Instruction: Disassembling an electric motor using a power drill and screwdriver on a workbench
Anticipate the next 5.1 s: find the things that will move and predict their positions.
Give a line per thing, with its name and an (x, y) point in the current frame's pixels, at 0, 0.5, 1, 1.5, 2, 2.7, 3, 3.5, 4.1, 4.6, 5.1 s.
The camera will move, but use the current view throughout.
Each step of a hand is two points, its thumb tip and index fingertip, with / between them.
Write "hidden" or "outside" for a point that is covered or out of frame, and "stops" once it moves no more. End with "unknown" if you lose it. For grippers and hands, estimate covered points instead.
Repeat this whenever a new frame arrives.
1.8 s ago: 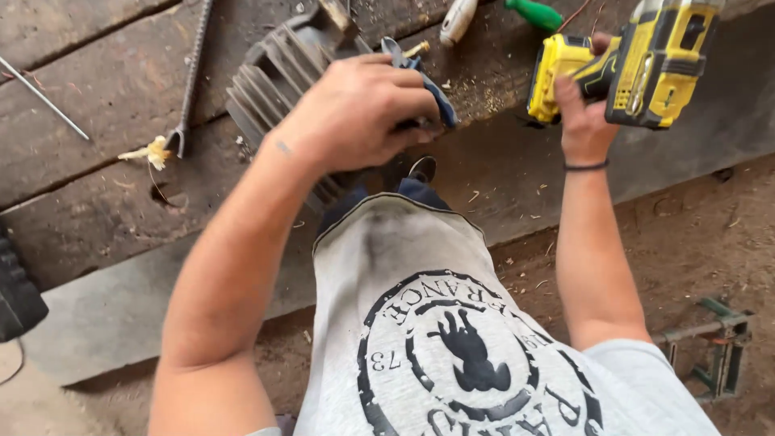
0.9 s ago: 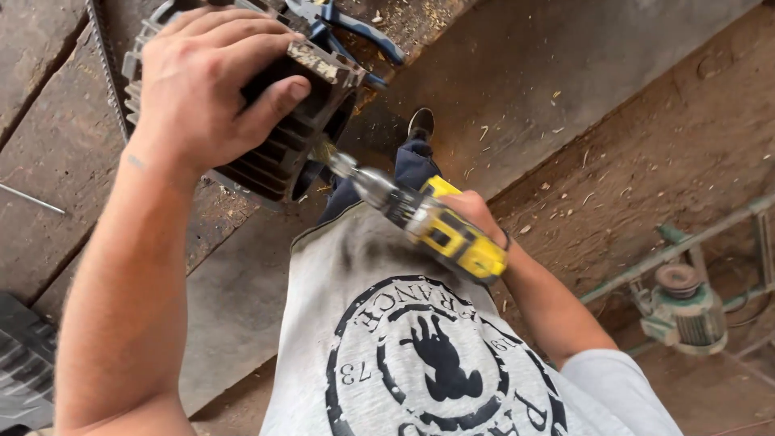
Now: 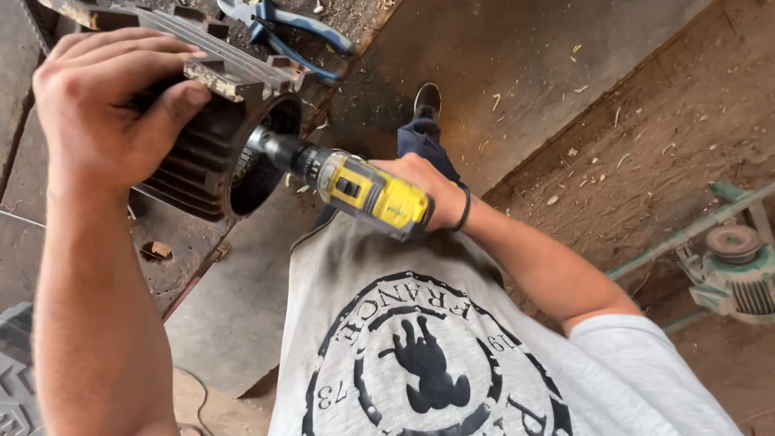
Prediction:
yellow cordless drill with wire brush: (357, 190) (350, 195) (340, 191) (334, 215) (344, 233) (314, 205) (305, 198) (339, 226) (393, 255) (409, 211) (402, 196)
finned grey electric motor housing: (194, 109) (188, 114) (178, 113) (177, 107) (180, 113) (155, 92) (144, 83) (168, 102) (197, 130) (147, 178) (175, 231)
left hand: (210, 77)/(193, 61) (207, 77)/(186, 58) (205, 76)/(184, 60) (205, 76)/(184, 59) (200, 74)/(182, 62) (178, 63)/(180, 56) (174, 62)/(173, 55) (188, 72)/(186, 63) (193, 138)/(163, 24) (158, 281)/(147, 216) (191, 334)/(153, 293)
right hand: (366, 213)/(366, 191) (355, 218)/(357, 198) (351, 213)/(354, 195) (337, 199)/(346, 195) (362, 214)/(362, 209) (318, 183)/(323, 175) (315, 176)/(319, 169) (352, 209)/(350, 200) (397, 227)/(388, 212) (405, 197)/(402, 178) (398, 185)/(391, 163)

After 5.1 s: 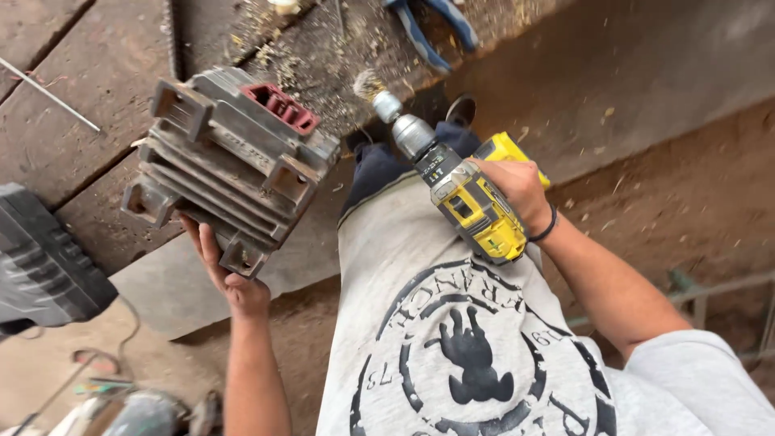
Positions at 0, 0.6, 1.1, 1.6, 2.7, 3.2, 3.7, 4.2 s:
yellow cordless drill with wire brush: (466, 200) (503, 89) (430, 144) (393, 161) (308, 309) (300, 312) (289, 285) (314, 309)
finned grey electric motor housing: (240, 163) (195, 167) (75, 178) (72, 215) outside (52, 243) (60, 240) (61, 238)
left hand: (229, 273)/(199, 220) (276, 205)/(214, 141) (25, 191)/outside (49, 269)/(25, 248) outside/(25, 276) (40, 283)/(57, 268) (35, 274)/(55, 259) (35, 273)/(52, 263)
right hand: (466, 189)/(466, 166) (472, 134)/(477, 118) (424, 172)/(438, 161) (385, 204)/(394, 179) (303, 303)/(308, 296) (299, 319)/(299, 312) (294, 303)/(286, 277) (313, 318)/(320, 307)

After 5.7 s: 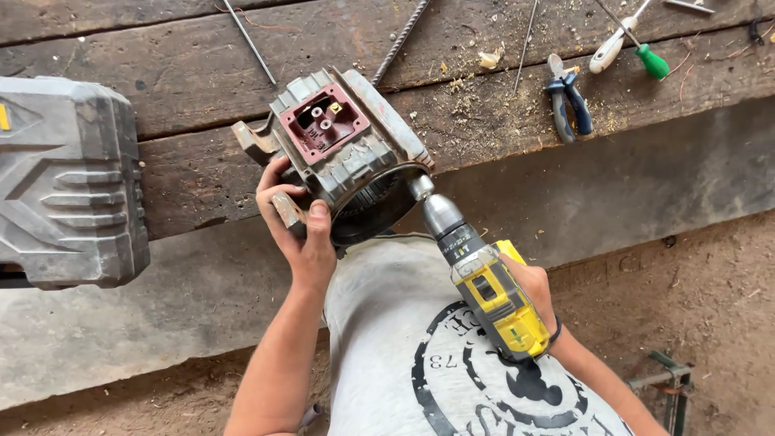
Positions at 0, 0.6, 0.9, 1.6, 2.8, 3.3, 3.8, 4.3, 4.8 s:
yellow cordless drill with wire brush: (490, 288) (489, 307) (473, 308) (457, 299) (437, 311) (439, 325) (430, 338) (430, 335) (439, 337)
finned grey electric motor housing: (346, 151) (352, 170) (349, 174) (349, 170) (356, 154) (362, 155) (365, 162) (368, 161) (369, 169)
left hand: (322, 205)/(302, 200) (337, 228)/(316, 221) (337, 234)/(310, 213) (313, 230)/(303, 200) (290, 204)/(295, 186) (295, 218)/(298, 196) (298, 223)/(302, 196) (301, 220)/(304, 194) (312, 227)/(312, 201)
right hand: (468, 290)/(486, 281) (472, 316)/(479, 283) (461, 310)/(466, 278) (452, 295)/(453, 284) (442, 309)/(442, 287) (450, 334)/(446, 302) (448, 348)/(442, 313) (446, 349)/(441, 310) (462, 348)/(449, 314)

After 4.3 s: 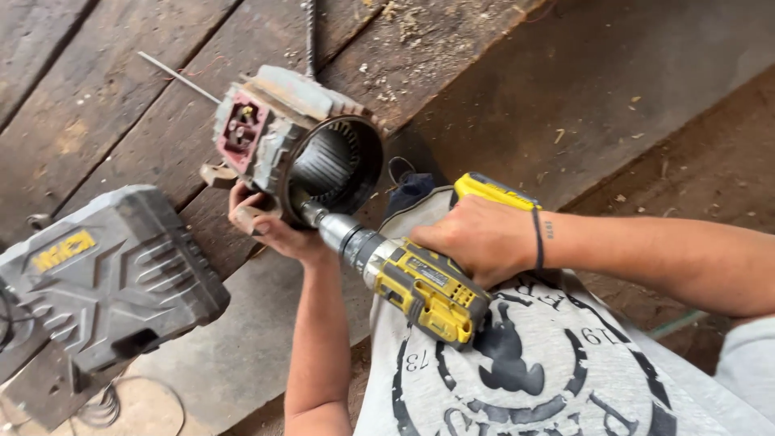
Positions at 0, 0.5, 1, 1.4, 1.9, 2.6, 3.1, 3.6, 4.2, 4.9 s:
yellow cordless drill with wire brush: (418, 281) (430, 279) (422, 273) (428, 258) (430, 266) (566, 163) outside outside stops
finned grey electric motor housing: (297, 145) (298, 152) (287, 141) (279, 136) (282, 139) (250, 145) (278, 162) (292, 191) (304, 204) (283, 164)
left hand: (252, 228)/(263, 202) (260, 230)/(269, 205) (230, 211)/(250, 188) (200, 199)/(230, 166) (217, 206)/(234, 176) (199, 205)/(215, 182) (257, 252)/(205, 210) (288, 273)/(213, 222) (218, 229)/(233, 173) (295, 250)/(235, 207)
right hand: (453, 286)/(432, 251) (471, 280)/(446, 251) (459, 276)/(440, 246) (460, 270)/(445, 238) (460, 274)/(450, 243) (566, 135)/(520, 162) outside (419, 73)/(429, 35) (319, 150)/(329, 135) (358, 194)/(321, 91)

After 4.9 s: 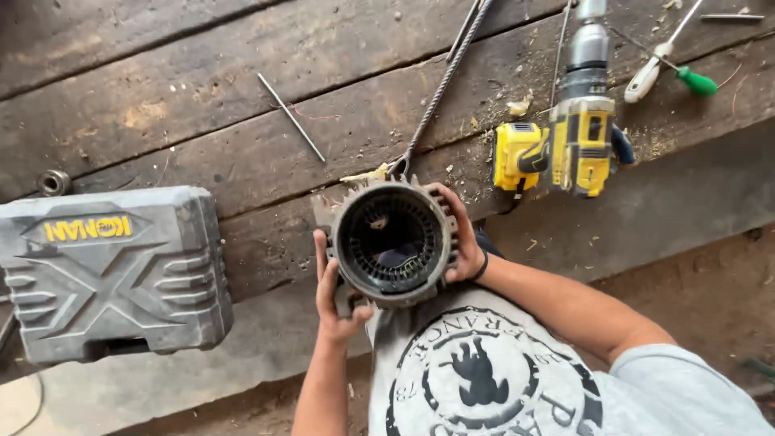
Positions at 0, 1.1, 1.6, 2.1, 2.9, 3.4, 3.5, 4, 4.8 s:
finned grey electric motor housing: (390, 242) (392, 228) (391, 232) (388, 227) stops
left hand: (373, 323)/(334, 266) (359, 234)/(354, 183) (365, 252)/(361, 158) (367, 245)/(358, 148) (386, 256)/(385, 160) (398, 265)/(388, 163) (398, 263)/(388, 161) (423, 265)/(410, 168) (426, 242)/(407, 157)
right hand: (448, 293)/(442, 194) (378, 201)/(377, 176) (395, 217)/(375, 151) (418, 259)/(396, 156) (412, 261)/(397, 160) (424, 217)/(407, 165) (424, 214)/(412, 169) (439, 191)/(430, 178) (432, 185)/(432, 175)

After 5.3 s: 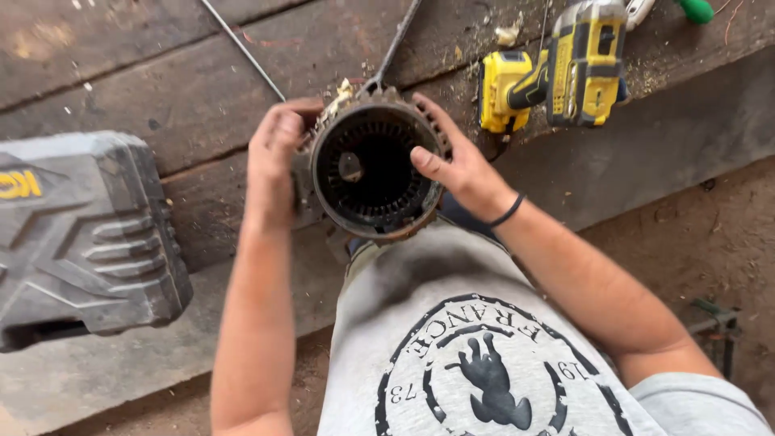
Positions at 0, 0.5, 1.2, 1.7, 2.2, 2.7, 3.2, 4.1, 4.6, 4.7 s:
yellow cordless drill with wire brush: (572, 63) (572, 63) (572, 63) (574, 71) (605, 248) (529, 279) (508, 279) (514, 274) (536, 270) (531, 269)
finned grey electric motor housing: (373, 167) (352, 129) (369, 160) (414, 170) (452, 164) (480, 155) (422, 155) (432, 141) (416, 138) (412, 137)
left hand: (284, 114)/(305, 110) (281, 150)/(289, 176) (357, 222)/(344, 236) (390, 179)/(373, 191) (479, 131)/(455, 141) (490, 128)/(456, 159) (484, 149)/(459, 170) (473, 139)/(439, 168) (479, 140)/(445, 161) (473, 137)/(441, 153)
right hand: (418, 147)/(413, 95) (445, 127)/(406, 70) (477, 157)/(472, 142) (518, 75)/(527, 63) (566, 242)/(569, 217) (516, 288)/(510, 252) (503, 284)/(499, 265) (504, 272)/(507, 263) (523, 265)/(533, 260) (525, 266)/(532, 264)

